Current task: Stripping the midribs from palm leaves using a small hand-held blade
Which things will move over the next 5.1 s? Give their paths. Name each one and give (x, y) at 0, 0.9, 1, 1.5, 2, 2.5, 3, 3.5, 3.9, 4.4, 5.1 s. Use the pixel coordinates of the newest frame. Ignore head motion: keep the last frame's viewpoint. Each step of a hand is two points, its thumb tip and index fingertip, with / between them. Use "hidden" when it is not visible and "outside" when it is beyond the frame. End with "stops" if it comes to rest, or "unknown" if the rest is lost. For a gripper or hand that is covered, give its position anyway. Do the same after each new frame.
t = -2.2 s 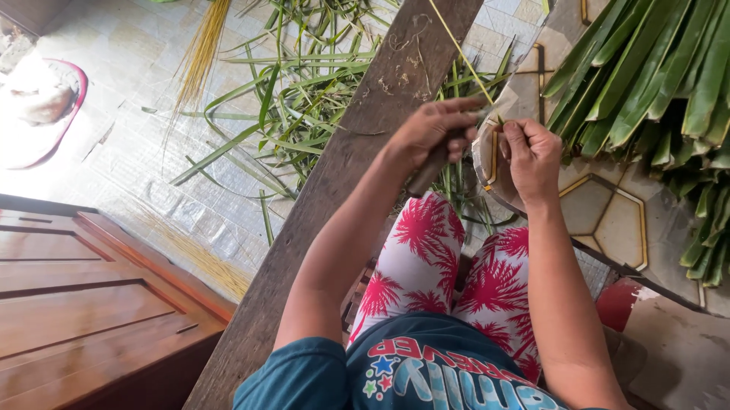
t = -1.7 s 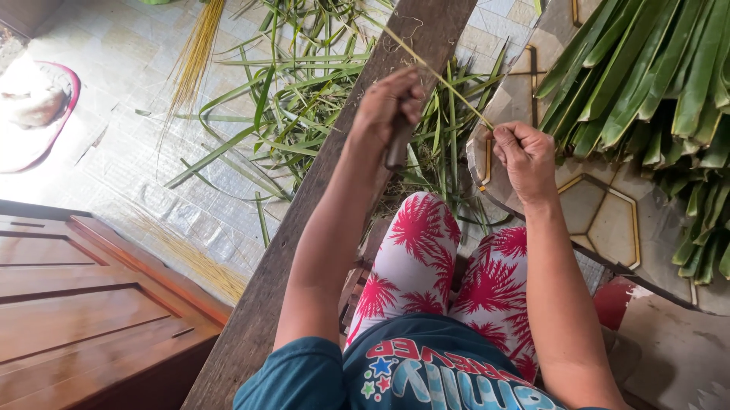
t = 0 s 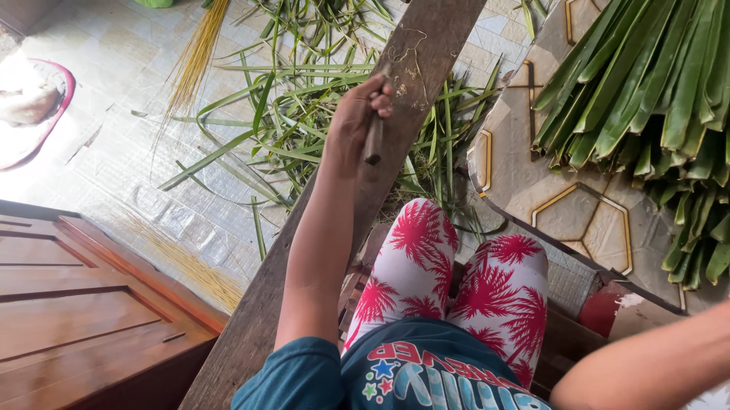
small wooden-handled knife: (376, 121) (446, 165) (449, 163) (437, 149) (432, 150) (436, 157) (415, 143) (395, 134) (390, 133) (382, 129) (390, 143)
thin yellow-green palm midrib: hidden (555, 182) (573, 194) (551, 219) (499, 169) (481, 136) (466, 134) (461, 140) (459, 143) (457, 147) (470, 137)
left hand: (377, 76)/(386, 75) (466, 122)/(478, 116) (467, 120)/(478, 115) (451, 108)/(459, 108) (450, 108)/(455, 112) (460, 129)/(469, 120) (439, 113)/(446, 108) (421, 105)/(425, 101) (413, 99)/(410, 79) (401, 94)/(398, 84) (415, 108)/(414, 89)

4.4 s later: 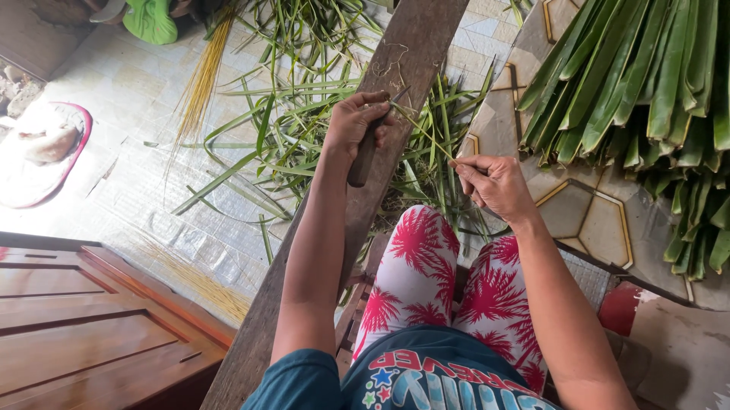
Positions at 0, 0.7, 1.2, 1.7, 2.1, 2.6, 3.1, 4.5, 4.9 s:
small wooden-handled knife: (370, 139) (378, 152) (413, 166) (376, 144) (383, 155) (408, 167) (378, 149) (383, 159) (401, 164)
thin yellow-green palm midrib: (443, 150) (455, 140) (452, 142) (447, 151) (455, 139) (453, 144) (447, 151) (453, 140) (450, 145)
left hand: (385, 104)/(381, 94) (399, 116)/(397, 98) (436, 139)/(442, 132) (387, 106)/(390, 99) (402, 115)/(408, 108) (434, 140)/(441, 133) (394, 111)/(399, 105) (406, 116)/(411, 110) (426, 131)/(432, 126)

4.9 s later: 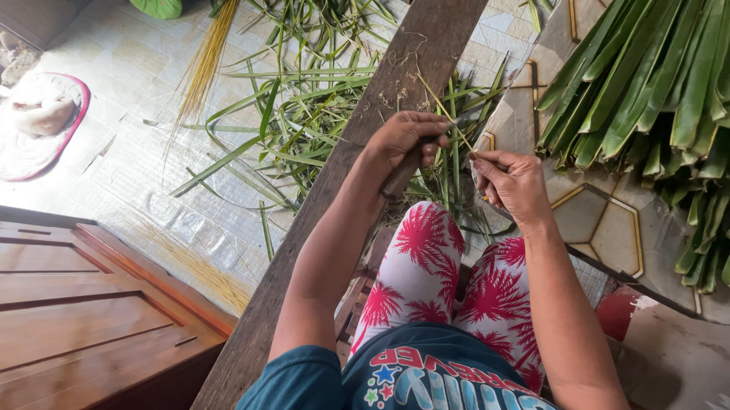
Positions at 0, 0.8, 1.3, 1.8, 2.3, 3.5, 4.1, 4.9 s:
small wooden-handled knife: (412, 157) (402, 156) (388, 142) (410, 158) (382, 130) (410, 158) (390, 133) (397, 140)
left hand: (440, 125)/(447, 120) (434, 121)/(441, 115) (409, 102)/(412, 95) (441, 125)/(450, 119) (392, 85)/(394, 76) (443, 123)/(452, 117) (397, 86)/(402, 77) (419, 100)/(426, 92)

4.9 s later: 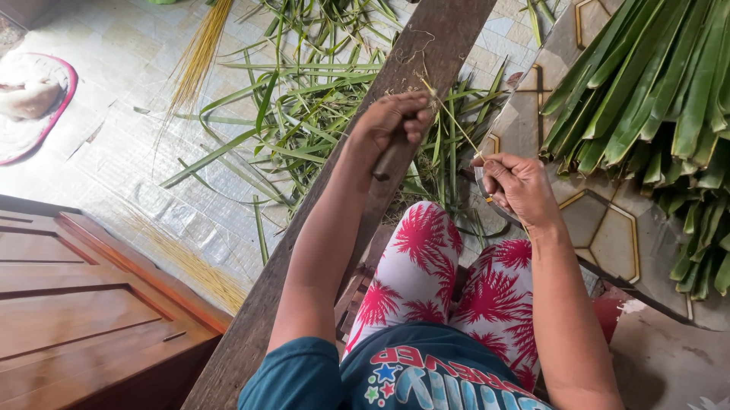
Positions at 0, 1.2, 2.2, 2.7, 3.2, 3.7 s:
small wooden-handled knife: (398, 139) (387, 131) (337, 126) (326, 90) (337, 103) hidden
thin yellow-green palm midrib: (472, 145) (471, 141) (456, 163) (476, 106) (429, 118) (470, 90)
left hand: (421, 100)/(428, 92) (391, 81)/(405, 95) (365, 82)/(366, 91) (335, 85)/(326, 75) (340, 108)/(336, 111) (334, 110)/(335, 113)
right hand: (487, 161)/(476, 162) (486, 163)/(475, 163) (471, 174)/(463, 167) (478, 135)/(480, 140) (444, 142)/(445, 141) (485, 121)/(483, 125)

